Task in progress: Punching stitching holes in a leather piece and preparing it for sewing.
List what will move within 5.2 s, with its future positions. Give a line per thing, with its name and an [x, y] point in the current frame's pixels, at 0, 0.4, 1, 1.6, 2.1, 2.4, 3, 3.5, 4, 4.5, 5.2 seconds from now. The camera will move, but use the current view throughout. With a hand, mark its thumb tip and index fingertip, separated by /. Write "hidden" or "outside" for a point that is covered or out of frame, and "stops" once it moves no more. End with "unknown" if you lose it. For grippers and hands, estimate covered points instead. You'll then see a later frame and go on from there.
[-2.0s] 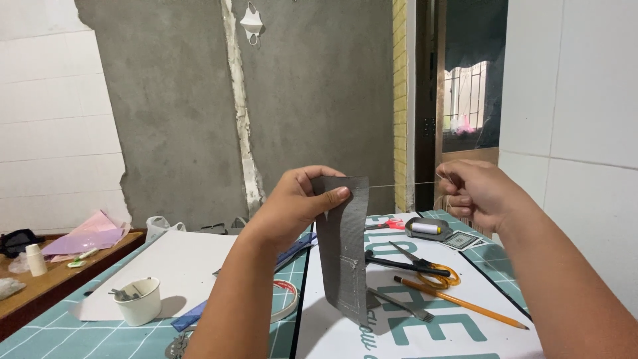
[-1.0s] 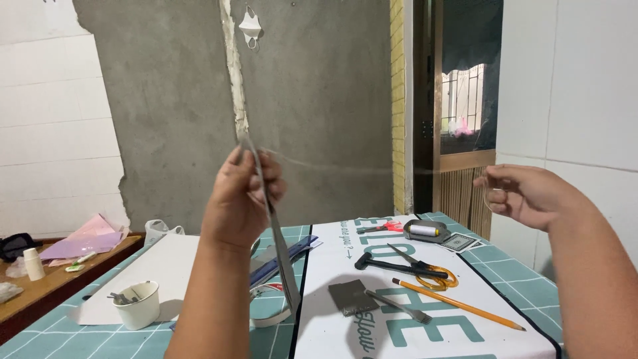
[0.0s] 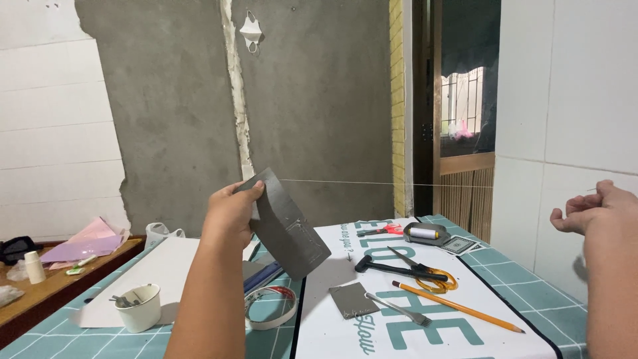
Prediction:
gray leather piece: [287, 227] [296, 221] [292, 220] [318, 230] [349, 229] [347, 249] [350, 222] [352, 216] [368, 203] [332, 194] [249, 182]
sewing needle with thread: [592, 190] [596, 193] [591, 195] [501, 171] [407, 194] [412, 188] [398, 212] [379, 184] [382, 182] [373, 187] [541, 135]
small black hammer: [399, 269] [399, 269] [399, 269] [399, 269] [399, 269] [399, 269] [399, 269] [399, 269] [399, 269] [399, 269] [398, 256]
left hand: [261, 182]/[250, 182] [261, 177]/[264, 183] [260, 174]/[264, 177] [310, 190]/[308, 179] [347, 203]/[351, 190] [346, 208]/[351, 194] [344, 197]/[353, 197] [349, 201]/[361, 203] [341, 175]/[342, 191] [332, 189]/[337, 165] [239, 188]/[232, 162]
right hand: [595, 191]/[600, 183] [603, 195]/[600, 192] [600, 199]/[599, 196] [500, 155]/[501, 151] [405, 188]/[396, 178] [410, 187]/[413, 181] [406, 199]/[392, 212] [382, 179]/[378, 185] [379, 185]/[384, 168] [390, 172]/[386, 163] [561, 150]/[532, 121]

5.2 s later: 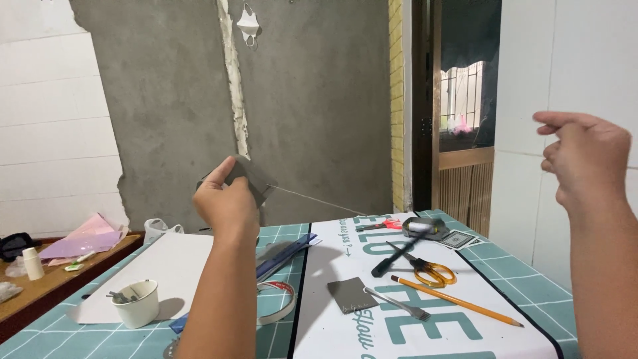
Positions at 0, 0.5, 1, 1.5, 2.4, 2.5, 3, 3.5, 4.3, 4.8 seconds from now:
gray leather piece: [249, 179] [236, 188] [256, 191] [191, 205] [220, 184] [217, 184] [325, 170] [343, 178] stops
sewing needle with thread: [544, 132] [511, 160] [499, 152] [527, 166] [531, 164] [535, 166] [440, 158] [387, 200] [377, 204] [380, 199]
small black hammer: [399, 253] [399, 238] [412, 259] [403, 256] stops
left hand: [239, 186]/[231, 160] [230, 199]/[208, 175] [254, 189]/[236, 176] [238, 183]/[212, 180] [233, 191]/[196, 185] [230, 193]/[192, 184] [327, 180]/[313, 139] [353, 200]/[348, 147] [354, 209]/[351, 145] [355, 203]/[361, 165]
right hand: [564, 146]/[535, 118] [536, 165]/[501, 156] [520, 160]/[496, 145] [546, 173]/[522, 165] [545, 174]/[529, 161] [551, 179]/[533, 163] [456, 160]/[444, 147] [388, 200]/[387, 206] [386, 212]/[383, 217] [389, 208]/[386, 213]

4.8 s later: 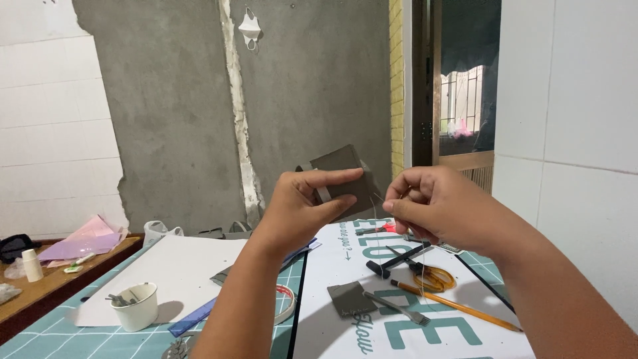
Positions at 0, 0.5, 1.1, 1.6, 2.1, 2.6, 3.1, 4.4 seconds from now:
sewing needle with thread: [379, 201] [377, 205] [379, 206] [386, 186] [379, 193] [382, 196] [385, 195] [378, 202]
right hand: [388, 211]/[385, 216] [386, 214]/[382, 219] [392, 216]/[384, 221] [398, 187]/[383, 184] [379, 199]/[372, 219] [384, 205]/[378, 227] [388, 202]/[390, 229] [380, 209]/[384, 190]

